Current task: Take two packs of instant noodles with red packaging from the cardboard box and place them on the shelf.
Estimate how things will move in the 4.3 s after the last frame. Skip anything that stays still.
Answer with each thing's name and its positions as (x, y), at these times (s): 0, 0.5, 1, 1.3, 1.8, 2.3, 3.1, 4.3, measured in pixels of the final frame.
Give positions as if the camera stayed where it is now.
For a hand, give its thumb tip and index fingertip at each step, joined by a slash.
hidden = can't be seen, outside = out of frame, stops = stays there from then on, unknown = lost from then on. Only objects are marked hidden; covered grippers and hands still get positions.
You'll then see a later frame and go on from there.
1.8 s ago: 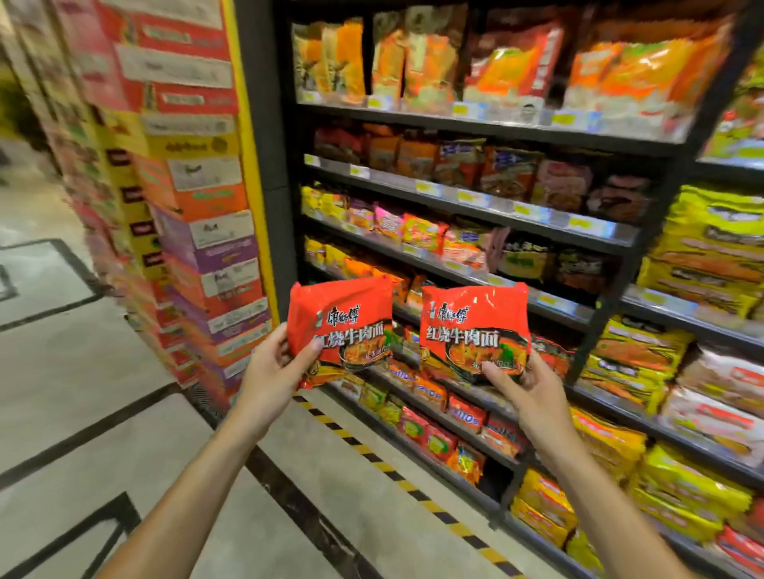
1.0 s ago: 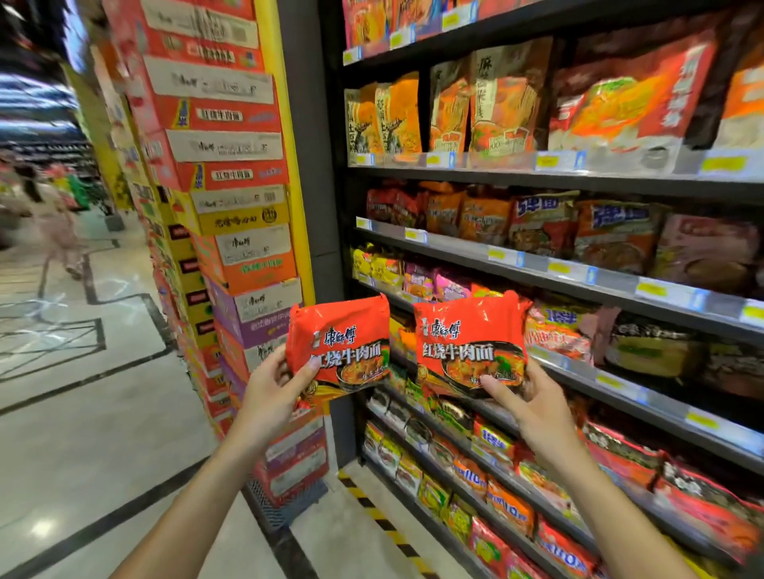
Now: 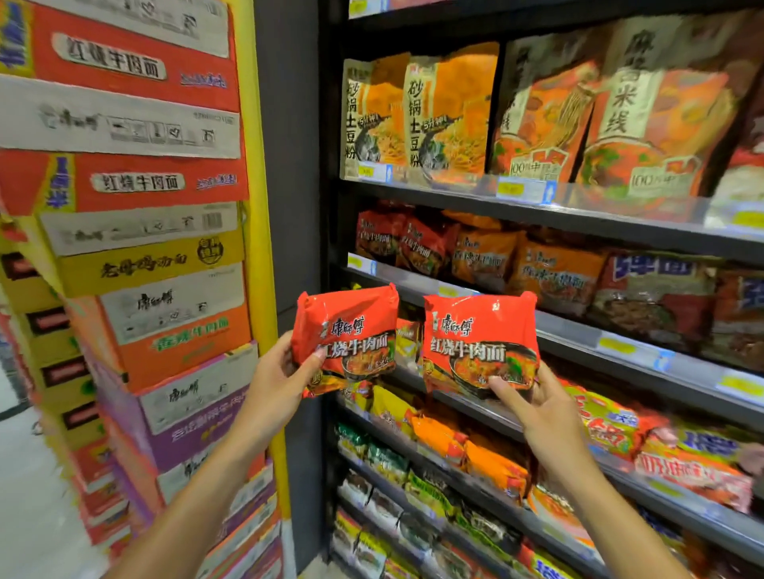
red instant noodle pack: (346, 337) (362, 275) (375, 240) (379, 233) (389, 241) (379, 240) (366, 234) (366, 234)
red instant noodle pack: (480, 344) (458, 289) (453, 254) (448, 246) (443, 236) (426, 231) (399, 234) (415, 240)
left hand: (323, 352)/(325, 333) (342, 288)/(345, 271) (354, 254)/(353, 230) (352, 238)/(357, 215) (368, 235)/(366, 216) (370, 241)/(364, 227) (391, 244)/(379, 253) (394, 253)/(387, 239)
right hand: (493, 383)/(502, 353) (466, 324)/(475, 303) (460, 287)/(471, 268) (458, 278)/(468, 258) (457, 271)/(466, 252) (442, 263)/(451, 246) (414, 255)/(425, 262) (416, 257)/(433, 278)

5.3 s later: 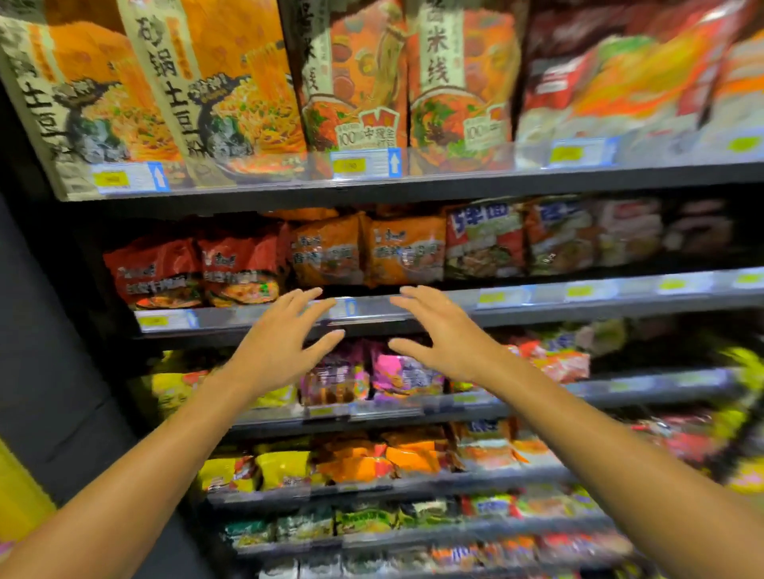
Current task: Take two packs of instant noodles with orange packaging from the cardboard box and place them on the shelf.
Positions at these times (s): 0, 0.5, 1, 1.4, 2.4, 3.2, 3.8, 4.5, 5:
left hand: (340, 331)/(334, 300) (621, 493)/(589, 443) outside unknown
right hand: (392, 340)/(394, 294) (748, 562)/(748, 492) unknown

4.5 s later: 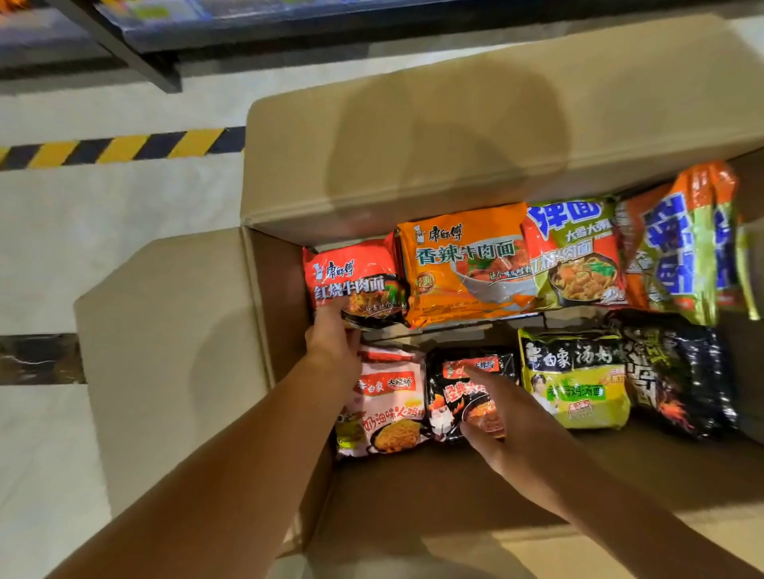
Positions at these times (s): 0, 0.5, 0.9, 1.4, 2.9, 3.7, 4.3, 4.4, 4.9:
red instant noodle pack: (355, 282) (360, 276) (325, 278) (151, 260) hidden hidden hidden hidden hidden
red instant noodle pack: hidden hidden hidden (352, 284) (235, 245) hidden hidden hidden hidden
left hand: (356, 298)/(347, 307) (352, 276)/(344, 293) (336, 319)/(325, 288) (158, 334)/(114, 242) unknown
right hand: (464, 421)/(462, 360) (438, 404)/(445, 345) (397, 393)/(417, 340) (361, 337)/(390, 298) (203, 306)/(288, 351) unknown

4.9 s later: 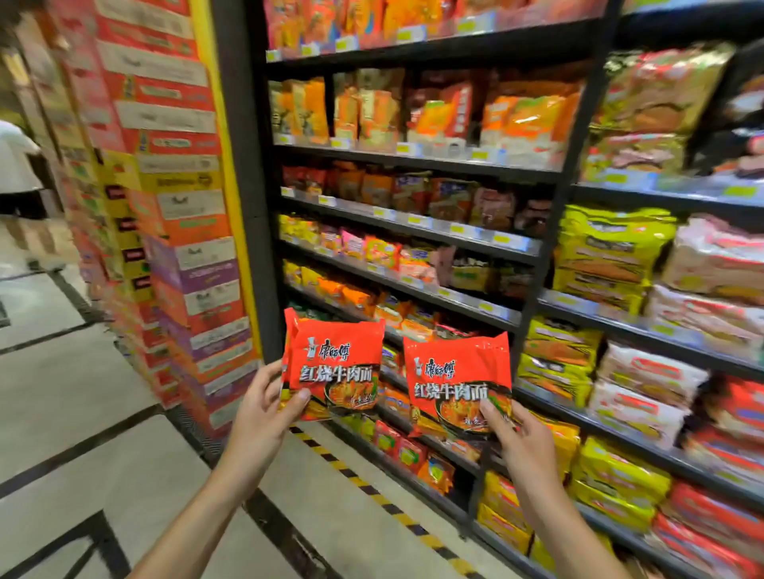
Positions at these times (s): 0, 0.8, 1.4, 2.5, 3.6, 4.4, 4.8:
red instant noodle pack: (334, 364) (177, 290) (236, 224) (260, 168) (281, 165) (279, 164) (273, 166)
red instant noodle pack: (458, 382) (301, 303) (312, 238) (311, 188) (311, 177) stops
left hand: (307, 390)/(297, 363) (170, 317)/(159, 299) (224, 244)/(214, 231) (259, 185)/(255, 175) (285, 177)/(284, 170) (288, 184)/(290, 172) (295, 192)/(298, 183)
right hand: (481, 402)/(481, 397) (312, 310)/(316, 308) (320, 244)/(321, 242) (314, 192)/(315, 192) (314, 182)/(316, 182) (311, 177)/(311, 176) (311, 177)/(311, 176)

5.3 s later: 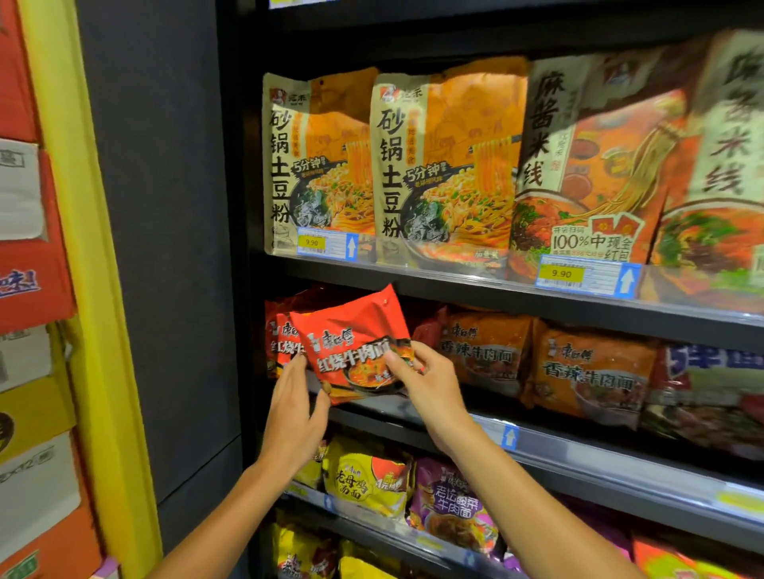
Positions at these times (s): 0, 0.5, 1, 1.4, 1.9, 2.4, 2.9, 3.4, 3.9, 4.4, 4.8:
red instant noodle pack: (355, 345) (395, 339) (383, 353) (381, 351) (380, 354) (380, 354) hidden hidden hidden hidden hidden
left hand: (321, 389)/(299, 354) (347, 389)/(354, 355) (353, 391)/(354, 354) (343, 387)/(345, 352) (387, 404)/(396, 369) outside/(627, 545) unknown
right hand: (388, 355)/(384, 348) (414, 343)/(433, 362) (394, 368)/(422, 385) (395, 374)/(424, 397) (458, 393)/(478, 375) outside unknown

